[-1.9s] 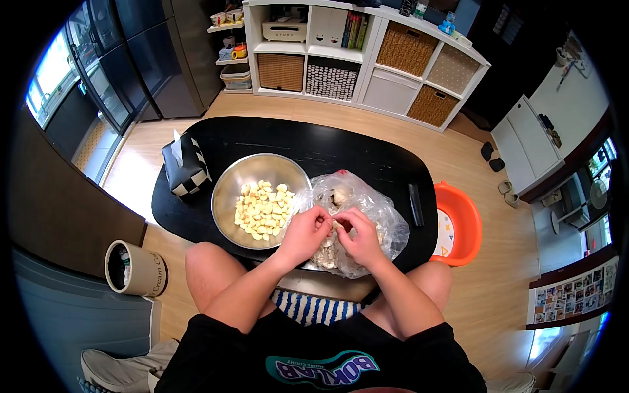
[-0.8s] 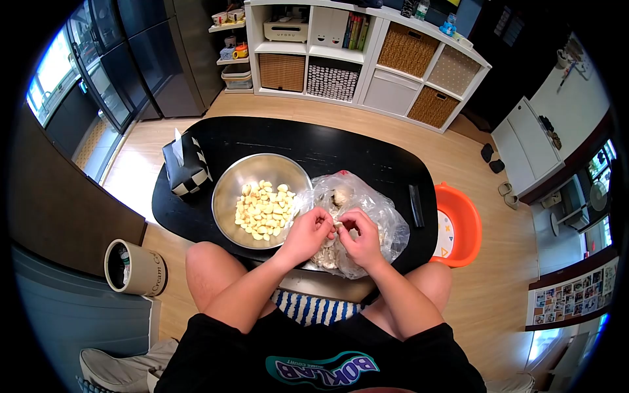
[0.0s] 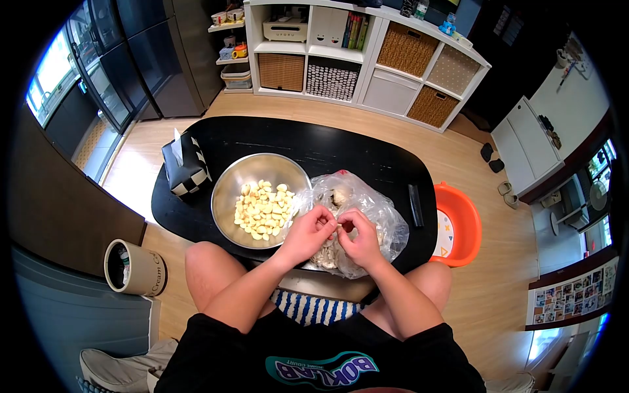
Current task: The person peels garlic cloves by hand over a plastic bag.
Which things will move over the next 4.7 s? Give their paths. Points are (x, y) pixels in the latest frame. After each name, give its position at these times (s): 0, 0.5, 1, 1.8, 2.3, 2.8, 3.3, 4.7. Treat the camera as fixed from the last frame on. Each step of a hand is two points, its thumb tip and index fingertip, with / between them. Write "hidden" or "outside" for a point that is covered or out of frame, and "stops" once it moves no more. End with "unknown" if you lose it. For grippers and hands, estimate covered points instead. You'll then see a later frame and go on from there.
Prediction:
small garlic clove: (339, 225) (338, 225) (348, 218) (352, 212) (343, 219) (340, 222) stops
left hand: (333, 224)/(332, 224) (332, 223)/(330, 226) (330, 222)/(326, 224) (328, 225)/(331, 221) (335, 223)/(336, 207) (339, 225)/(338, 214) (339, 225)/(336, 217) (336, 223)/(338, 220)
right hand: (340, 230)/(341, 223) (340, 230)/(340, 223) (347, 225)/(351, 214) (358, 214)/(352, 202) (349, 219)/(339, 208) (350, 219)/(344, 214) (346, 219)/(341, 219) (341, 228)/(339, 219)

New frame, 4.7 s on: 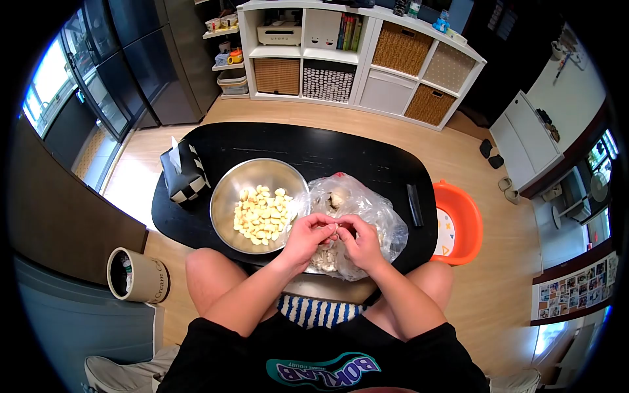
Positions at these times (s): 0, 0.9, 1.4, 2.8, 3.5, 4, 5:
left hand: (333, 226)/(335, 223) (331, 224)/(333, 225) (330, 223)/(333, 224) (338, 234)/(339, 223) (340, 237)/(340, 226) (338, 241)/(339, 232) (340, 235)/(338, 221)
right hand: (338, 230)/(336, 222) (338, 233)/(335, 225) (338, 232)/(338, 227) (347, 224)/(349, 220) (348, 225)/(351, 219) (350, 227)/(351, 222) (348, 231)/(351, 225)

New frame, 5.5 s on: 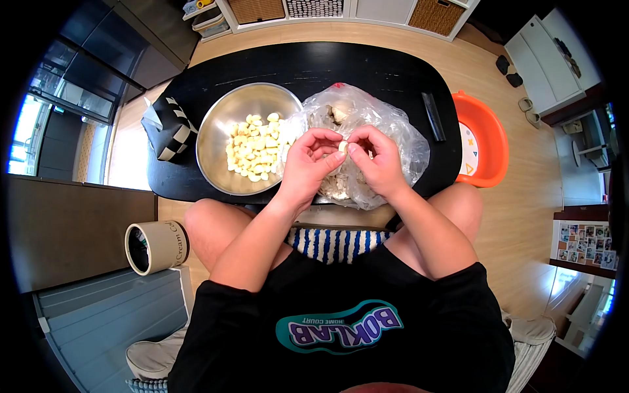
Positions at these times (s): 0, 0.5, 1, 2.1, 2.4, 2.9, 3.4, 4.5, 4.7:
small garlic clove: (343, 146) (342, 147) (338, 144) (329, 137) (329, 138) (339, 145) stops
left hand: (344, 156)/(339, 137) (341, 153)/(341, 136) (335, 149)/(336, 134) (324, 139)/(324, 126) (324, 141)/(324, 127) (336, 150)/(337, 135) stops
right hand: (349, 148)/(349, 144) (349, 147)/(351, 144) (350, 146)/(351, 145) (346, 153)/(342, 149) (345, 153)/(339, 147) stops

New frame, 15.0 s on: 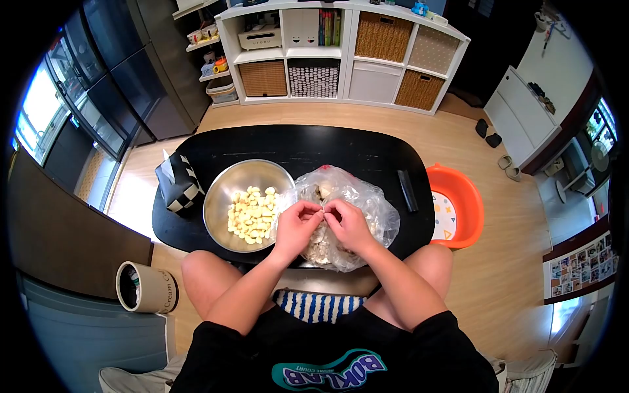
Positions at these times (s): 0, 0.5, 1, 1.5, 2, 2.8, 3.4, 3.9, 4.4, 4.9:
left hand: (321, 214)/(320, 210) (316, 208)/(317, 204) (311, 208)/(312, 204) (316, 212)/(317, 208) (307, 204)/(307, 201) (311, 210)/(311, 201) (317, 218)/(317, 212) (316, 221)/(316, 214) stops
right hand: (327, 215)/(327, 210) (327, 216)/(328, 213) (326, 219)/(327, 212) (327, 218)/(327, 215) (325, 225)/(326, 221) (325, 224)/(323, 222) stops

